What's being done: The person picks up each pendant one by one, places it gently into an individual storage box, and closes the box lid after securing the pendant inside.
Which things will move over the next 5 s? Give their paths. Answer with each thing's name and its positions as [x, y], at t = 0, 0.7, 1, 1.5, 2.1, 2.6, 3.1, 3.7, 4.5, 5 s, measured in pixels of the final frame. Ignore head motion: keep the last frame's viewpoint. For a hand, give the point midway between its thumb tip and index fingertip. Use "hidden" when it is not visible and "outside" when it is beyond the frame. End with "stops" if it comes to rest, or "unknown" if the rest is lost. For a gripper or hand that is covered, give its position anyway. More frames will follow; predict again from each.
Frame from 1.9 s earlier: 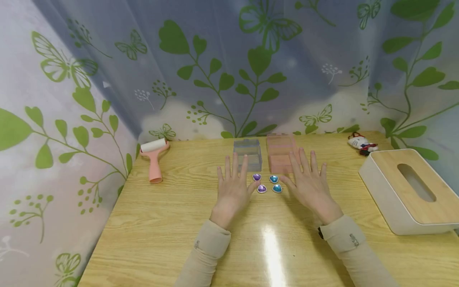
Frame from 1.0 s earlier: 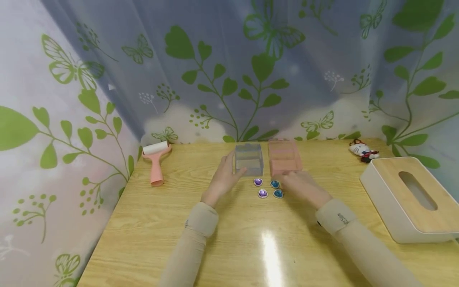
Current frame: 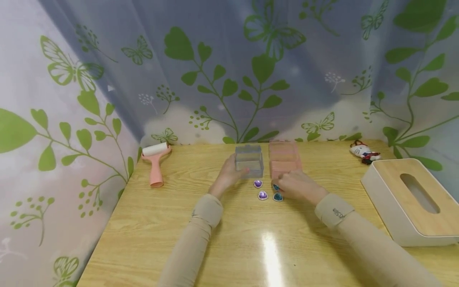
blue heart pendant: [276, 187] [275, 182] [269, 172] [261, 162] [252, 158] [246, 160] [243, 163] stops
right hand: [276, 187] [273, 183] [266, 172] [259, 161] [249, 157] [244, 159] [241, 161] [248, 158] [269, 180] [272, 193]

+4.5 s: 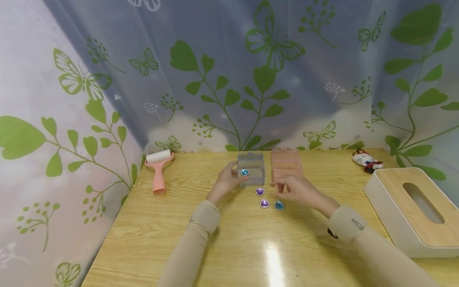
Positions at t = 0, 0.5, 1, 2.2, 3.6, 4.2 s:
blue heart pendant: [280, 206] [279, 205] [279, 205] [280, 203] [262, 170] [257, 170]
right hand: [271, 187] [274, 201] [275, 204] [277, 201] [261, 170] [254, 169]

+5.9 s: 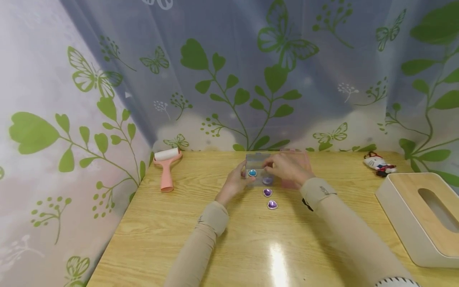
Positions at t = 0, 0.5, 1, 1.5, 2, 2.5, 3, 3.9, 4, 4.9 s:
purple heart pendant: [273, 205] [273, 205] [273, 205] [273, 205] [273, 205] [274, 204] [278, 195] [285, 169] [285, 169] [292, 167]
left hand: [249, 167] [249, 167] [249, 166] [266, 181] [273, 203] [273, 203] [278, 194] [285, 168] [286, 168] [291, 167]
right hand: [262, 167] [280, 153] [298, 167] [300, 169] [301, 168] [301, 169] [303, 170] [305, 171] stops

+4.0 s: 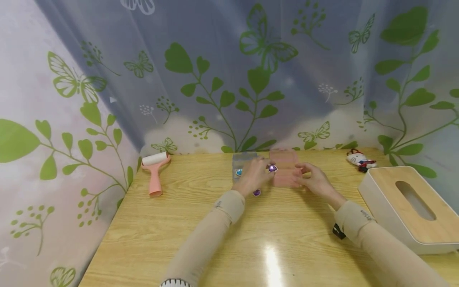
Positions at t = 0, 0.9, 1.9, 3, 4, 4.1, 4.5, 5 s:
purple heart pendant: [257, 193] [257, 193] [257, 193] [257, 193] [257, 193] [257, 193] [262, 189] [272, 176]
left hand: [273, 168] [278, 166] [277, 165] [259, 186] [255, 189] [255, 190] [261, 189] [273, 175]

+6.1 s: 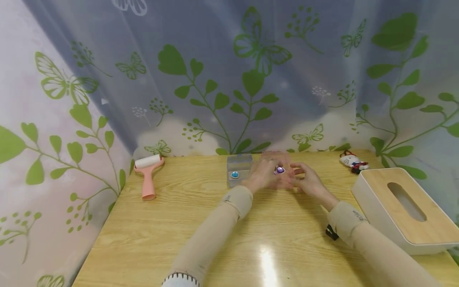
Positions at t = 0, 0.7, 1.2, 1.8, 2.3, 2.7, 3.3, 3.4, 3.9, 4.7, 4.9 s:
purple heart pendant: [280, 170] [286, 173] [291, 176] stops
left hand: [280, 172] [285, 173] [279, 164] [267, 147] [268, 148] [268, 146] [271, 153] [271, 155] [272, 163] [273, 169] [265, 157]
right hand: [287, 170] [286, 170] [287, 169] [294, 148] [290, 148] [289, 147] [291, 150] [291, 152] [288, 162] [290, 167] [290, 155]

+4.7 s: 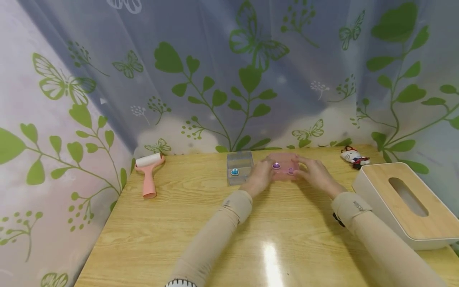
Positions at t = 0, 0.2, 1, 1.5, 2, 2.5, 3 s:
left hand: [273, 166] [265, 155] [229, 152] [230, 150] [229, 150] [231, 157] [232, 164]
right hand: [290, 163] [290, 152] [250, 148] [252, 147] [250, 148] [248, 154] [247, 163]

